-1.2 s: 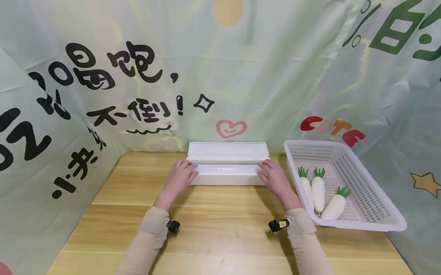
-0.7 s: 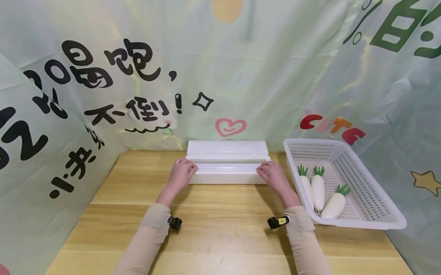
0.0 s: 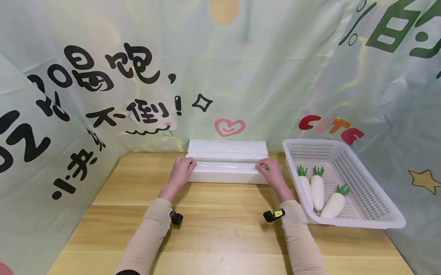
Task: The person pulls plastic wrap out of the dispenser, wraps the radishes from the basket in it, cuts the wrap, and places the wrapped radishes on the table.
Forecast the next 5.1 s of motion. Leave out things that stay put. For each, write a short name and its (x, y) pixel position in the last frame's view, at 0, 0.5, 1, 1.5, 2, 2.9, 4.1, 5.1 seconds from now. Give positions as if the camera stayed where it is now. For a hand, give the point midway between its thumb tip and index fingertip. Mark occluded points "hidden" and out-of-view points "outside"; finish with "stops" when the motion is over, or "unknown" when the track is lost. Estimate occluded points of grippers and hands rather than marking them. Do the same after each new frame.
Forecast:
clear plastic wrap sheet: (227, 166) (226, 162) (225, 157) (225, 151) (225, 145) (224, 140) (218, 151) (223, 206)
left hand: (199, 164) (198, 157) (195, 146) (192, 134) (190, 122) (187, 108) (183, 121) (181, 223)
right hand: (261, 167) (260, 158) (262, 146) (263, 135) (266, 123) (270, 109) (252, 145) (271, 235)

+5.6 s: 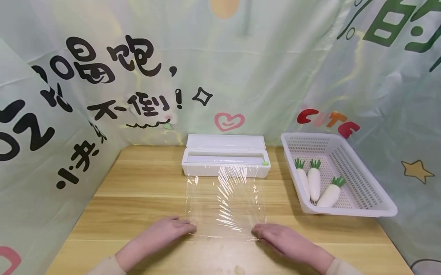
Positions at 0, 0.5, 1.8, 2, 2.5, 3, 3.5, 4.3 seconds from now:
white radish with green top: (330, 195) (330, 195) (330, 195) (330, 195) (329, 196) (329, 194) (328, 190) (321, 172)
left hand: (193, 231) (192, 247) (193, 251) (193, 251) (196, 247) stops
right hand: (262, 239) (267, 251) (325, 195) (336, 185) (339, 193) (333, 197) (331, 195) (330, 178)

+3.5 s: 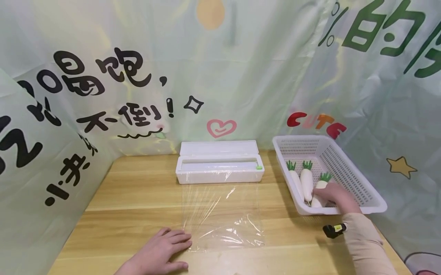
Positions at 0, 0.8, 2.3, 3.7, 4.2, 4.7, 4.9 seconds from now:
white radish with green top: (320, 190) (312, 172) (222, 209) (222, 216) stops
right hand: (324, 195) (322, 178) (233, 209) (237, 218) (262, 233) (262, 243) (262, 235)

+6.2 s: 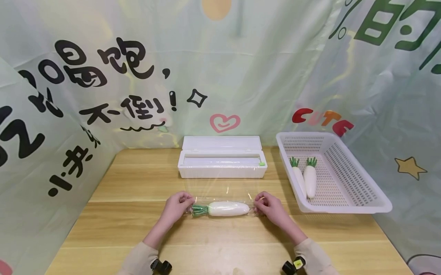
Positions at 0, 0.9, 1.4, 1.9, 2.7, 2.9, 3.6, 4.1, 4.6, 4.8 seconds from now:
white radish with green top: (225, 209) (225, 209) (223, 212) (224, 210) (225, 198) (225, 196) (223, 186) (222, 182) (224, 181) (220, 182)
clear plastic wrap sheet: (224, 200) (223, 203) (222, 204) (222, 202) (224, 193) (224, 190) (223, 183) (222, 180) (224, 180) (220, 180)
left hand: (197, 202) (188, 204) (202, 203) (222, 220) (224, 207) (225, 205) (224, 195) (224, 192) (224, 191) (225, 187)
right hand: (259, 204) (269, 206) (251, 213) (237, 219) (236, 202) (236, 199) (232, 195) (237, 181) (262, 161) (262, 161)

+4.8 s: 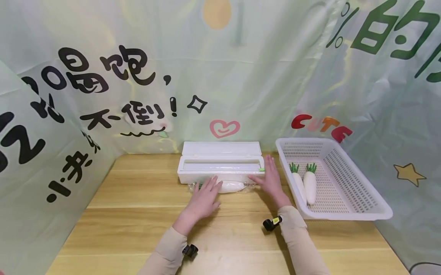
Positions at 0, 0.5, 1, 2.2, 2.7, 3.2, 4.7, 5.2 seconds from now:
green slide cutter: (262, 170) (262, 170) (261, 170) (254, 168) (223, 168) (206, 168) (185, 169) (180, 170)
left hand: (225, 192) (244, 178) (265, 169) (258, 171) (228, 169) (210, 169) (188, 170) (183, 170)

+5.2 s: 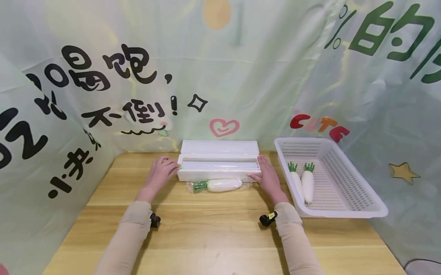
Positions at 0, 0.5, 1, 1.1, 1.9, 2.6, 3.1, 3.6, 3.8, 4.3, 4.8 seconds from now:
white radish with green top: (220, 185) (220, 185) (220, 185) (220, 185) (220, 185) (220, 185) (220, 184) (221, 189) (221, 192) (222, 197) (222, 198)
clear plastic wrap sheet: (220, 184) (220, 184) (219, 183) (219, 183) (219, 185) (220, 185) (220, 184) (220, 189) (220, 192) (220, 197) (221, 198)
left hand: (182, 168) (185, 170) (187, 174) (187, 174) (187, 188) (186, 187) (198, 185) (193, 195) (193, 197) (197, 201) (197, 201)
right hand: (258, 166) (257, 168) (256, 172) (255, 172) (257, 183) (257, 186) (249, 187) (253, 191) (252, 193) (252, 199) (251, 198)

